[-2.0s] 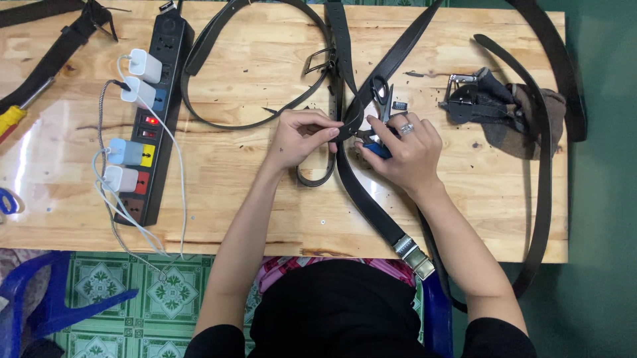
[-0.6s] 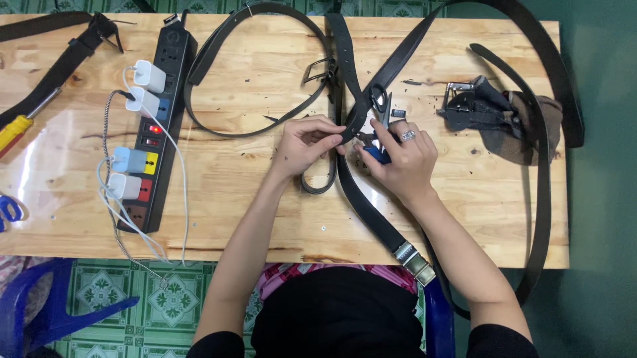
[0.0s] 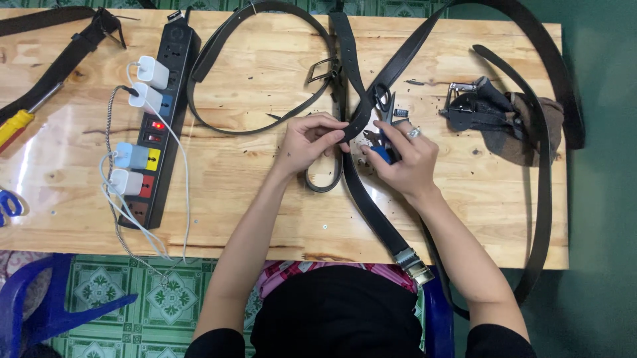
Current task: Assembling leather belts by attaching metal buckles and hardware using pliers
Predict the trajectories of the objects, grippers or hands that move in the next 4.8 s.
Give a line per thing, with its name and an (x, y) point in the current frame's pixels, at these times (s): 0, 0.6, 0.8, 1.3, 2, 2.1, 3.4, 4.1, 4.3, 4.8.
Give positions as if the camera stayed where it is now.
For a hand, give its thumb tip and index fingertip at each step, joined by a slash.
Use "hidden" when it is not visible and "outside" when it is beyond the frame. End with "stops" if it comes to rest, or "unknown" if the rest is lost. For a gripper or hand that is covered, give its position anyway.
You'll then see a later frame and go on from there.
black belt with punched holes and pin buckle: (355, 125) (357, 130) (356, 129) (353, 124) (348, 114) (348, 115) (353, 118) (353, 117) stops
left hand: (344, 133)/(347, 124) (348, 136)/(351, 129) (347, 135)/(351, 128) (344, 134)/(348, 127) (342, 119)/(342, 115) (342, 120)/(342, 114) (348, 123)/(348, 118) (347, 124)/(347, 119) (349, 125)/(347, 118) (342, 123)/(341, 115)
right hand: (364, 145)/(375, 124) (362, 147)/(373, 126) (363, 148)/(372, 130) (364, 143)/(374, 124) (370, 141)/(378, 104) (369, 139)/(377, 104) (366, 140)/(374, 115) (363, 139)/(373, 113) (364, 138)/(371, 114) (366, 143)/(373, 119)

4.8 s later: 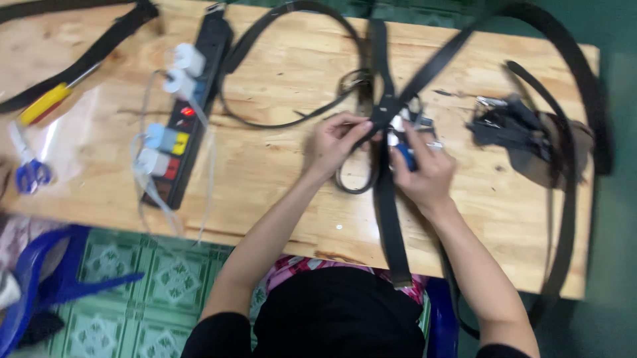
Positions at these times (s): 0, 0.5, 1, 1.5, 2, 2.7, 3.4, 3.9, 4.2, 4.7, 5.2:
blue-handled pliers: (403, 153) (393, 157) (390, 159) (389, 158) (391, 157) (399, 152) (402, 150) stops
black belt with punched holes and pin buckle: (381, 116) (373, 118) (354, 123) (351, 118) (353, 117) (363, 108) (379, 120) stops
left hand: (369, 126)/(369, 118) (364, 130)/(368, 120) (349, 132)/(352, 131) (346, 130)/(347, 133) (347, 126)/(345, 133) (358, 122)/(353, 115) (372, 133)/(376, 123) (373, 131)/(375, 122) (372, 131)/(376, 119) (369, 134)/(372, 125) (369, 129)/(373, 117)
right hand: (393, 147)/(402, 124) (380, 151)/(388, 128) (375, 151)/(383, 131) (375, 150)/(384, 133) (377, 150)/(386, 130) (383, 146)/(396, 125) (389, 142)/(400, 121) (389, 141)/(400, 123) (392, 140)/(404, 119) (387, 145)/(397, 125) (393, 144)/(403, 125)

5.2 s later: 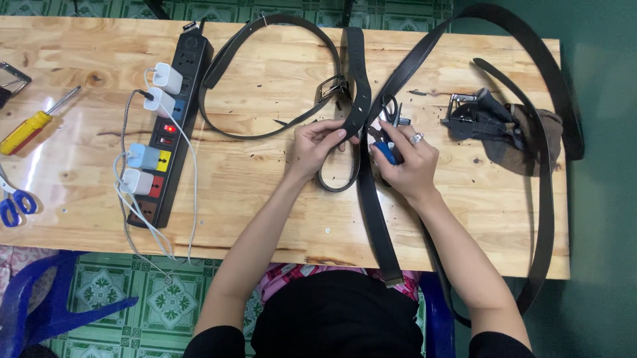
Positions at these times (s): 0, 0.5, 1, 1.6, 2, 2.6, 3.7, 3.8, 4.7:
blue-handled pliers: (384, 149) (382, 151) (383, 149) (380, 152) (379, 150) (374, 152) stops
black belt with punched holes and pin buckle: (355, 120) (361, 122) (359, 122) (361, 123) (344, 120) (329, 123) stops
left hand: (349, 132)/(352, 120) (351, 137)/(353, 127) (352, 137)/(353, 126) (352, 139)/(352, 128) (331, 131)/(335, 116) (324, 135)/(330, 134) (327, 131)/(332, 130) (326, 130)/(327, 133) (325, 134)/(326, 135)
right hand: (373, 144)/(381, 125) (367, 144)/(376, 122) (373, 146)/(377, 127) (367, 148)/(372, 129) (366, 147)/(370, 125) (360, 148)/(367, 130) stops

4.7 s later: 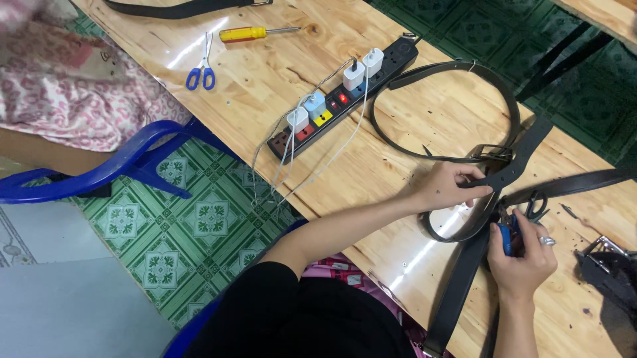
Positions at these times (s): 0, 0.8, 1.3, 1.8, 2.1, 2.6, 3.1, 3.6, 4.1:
blue-handled pliers: (509, 234) (509, 234) (509, 236) (511, 236) (512, 236) (513, 234) (527, 239) stops
black belt with punched holes and pin buckle: (501, 180) (499, 182) (499, 182) (500, 180) (499, 181) (498, 183) (499, 194) (509, 200) (505, 196)
left hand: (491, 189)/(487, 191) (489, 189)/(488, 191) (488, 188)/(486, 193) (489, 188)/(485, 191) (489, 188)/(488, 191) (489, 190)/(484, 189) (485, 202)/(493, 194) (492, 207)/(503, 203) (489, 200)/(498, 197)
right hand: (497, 222)/(517, 211) (497, 222)/(517, 210) (498, 222)/(517, 211) (499, 222)/(520, 211) (499, 222)/(520, 211) (498, 223)/(520, 210) (513, 222)/(542, 212) (512, 222)/(534, 212) (519, 224)/(541, 213)

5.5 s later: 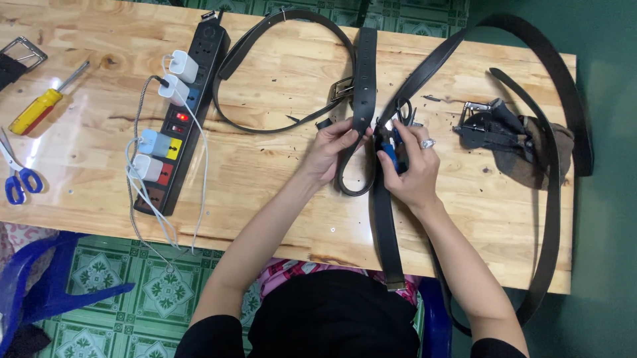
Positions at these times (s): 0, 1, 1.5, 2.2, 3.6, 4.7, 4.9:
blue-handled pliers: (390, 152) (414, 139) (416, 141) (425, 152) stops
black belt with punched holes and pin buckle: (361, 121) (371, 177) (379, 250) (382, 237) (370, 240) (361, 229) (361, 229)
black belt with shiny ratchet buckle: (413, 83) (413, 83) (413, 83) (413, 83) (429, 164) (376, 84) (377, 72)
left hand: (360, 132)/(360, 119) (337, 217)/(359, 201) (338, 282)/(368, 289) (344, 218)/(389, 199) (370, 176)/(383, 168) (367, 171)/(375, 149) (375, 173)/(376, 135)
right hand: (381, 149)/(395, 120) (404, 139)/(426, 117) (409, 133)/(416, 120) (449, 118)/(455, 101) (510, 254)/(504, 238) (416, 119)/(379, 119) (423, 120)/(386, 121)

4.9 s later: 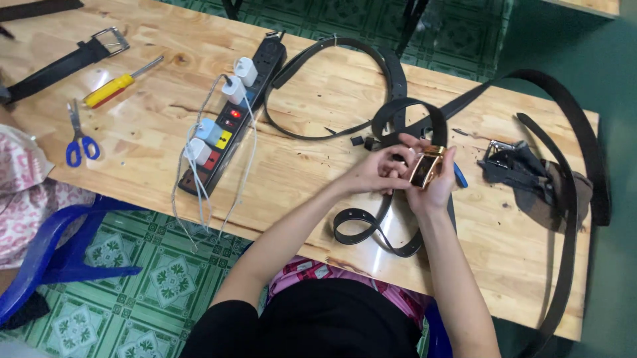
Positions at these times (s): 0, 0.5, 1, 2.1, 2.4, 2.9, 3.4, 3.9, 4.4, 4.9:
black belt with shiny ratchet buckle: (413, 102) (408, 99) (400, 102) (397, 98) (409, 98) (409, 98) (413, 96) (416, 93) (431, 94) (435, 91)
left hand: (405, 188)/(410, 154) (413, 180)/(411, 151) (407, 174)/(410, 153) (399, 165)/(400, 146) (402, 164)/(402, 146) (401, 165)/(401, 146) (403, 167)/(401, 146) (407, 162)/(400, 140) stops
right hand: (456, 146)/(423, 142) (443, 150)/(417, 133) (437, 149)/(425, 136) (426, 152)/(422, 148) (438, 152)/(430, 139) (435, 151)/(428, 140) (429, 153)/(427, 157) (424, 146)/(421, 137) (436, 153)/(435, 141) (441, 149)/(437, 136)

